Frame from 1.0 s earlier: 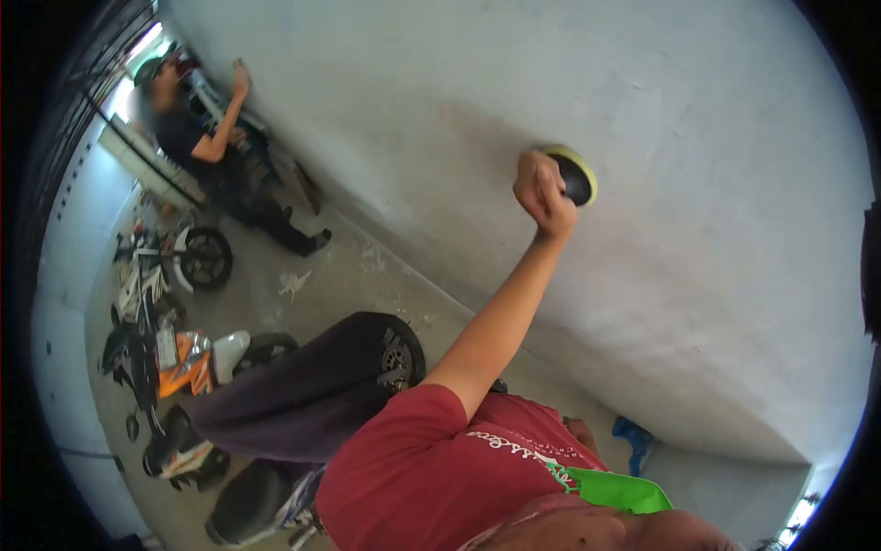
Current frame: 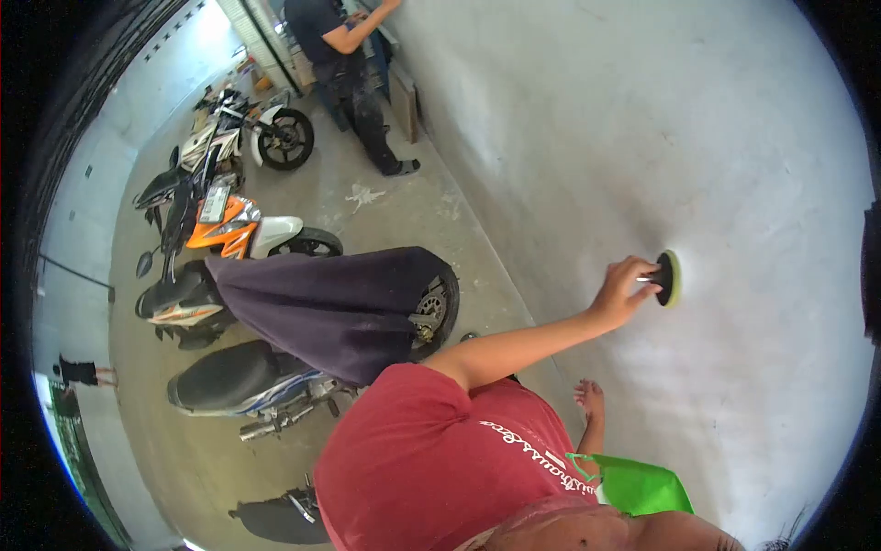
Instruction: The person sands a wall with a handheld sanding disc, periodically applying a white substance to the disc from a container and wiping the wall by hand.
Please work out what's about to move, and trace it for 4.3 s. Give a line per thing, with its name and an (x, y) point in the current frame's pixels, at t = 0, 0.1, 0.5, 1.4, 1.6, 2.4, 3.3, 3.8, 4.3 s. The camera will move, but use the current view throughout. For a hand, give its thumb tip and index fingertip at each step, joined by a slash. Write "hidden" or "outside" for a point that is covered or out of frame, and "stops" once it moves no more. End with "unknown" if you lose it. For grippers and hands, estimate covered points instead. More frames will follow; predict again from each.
round sanding disc with yellow rim and black backing: (666, 278) (643, 288) (613, 330) (600, 327) (595, 320) (593, 303) (531, 183) (540, 187) (541, 207)
left hand: (658, 293)/(660, 271) (639, 293)/(638, 279) (603, 341)/(604, 328) (595, 345)/(596, 341) (592, 335)/(595, 328) (573, 310)/(582, 308) (529, 190)/(517, 182) (539, 197)/(526, 182) (540, 214)/(533, 201)
right hand: (585, 381)/(579, 382) (587, 371)/(580, 371) (599, 351)/(590, 347) (604, 348)/(589, 350) (600, 342)/(588, 345) (596, 322)/(585, 333) (549, 382)/(542, 390) stops

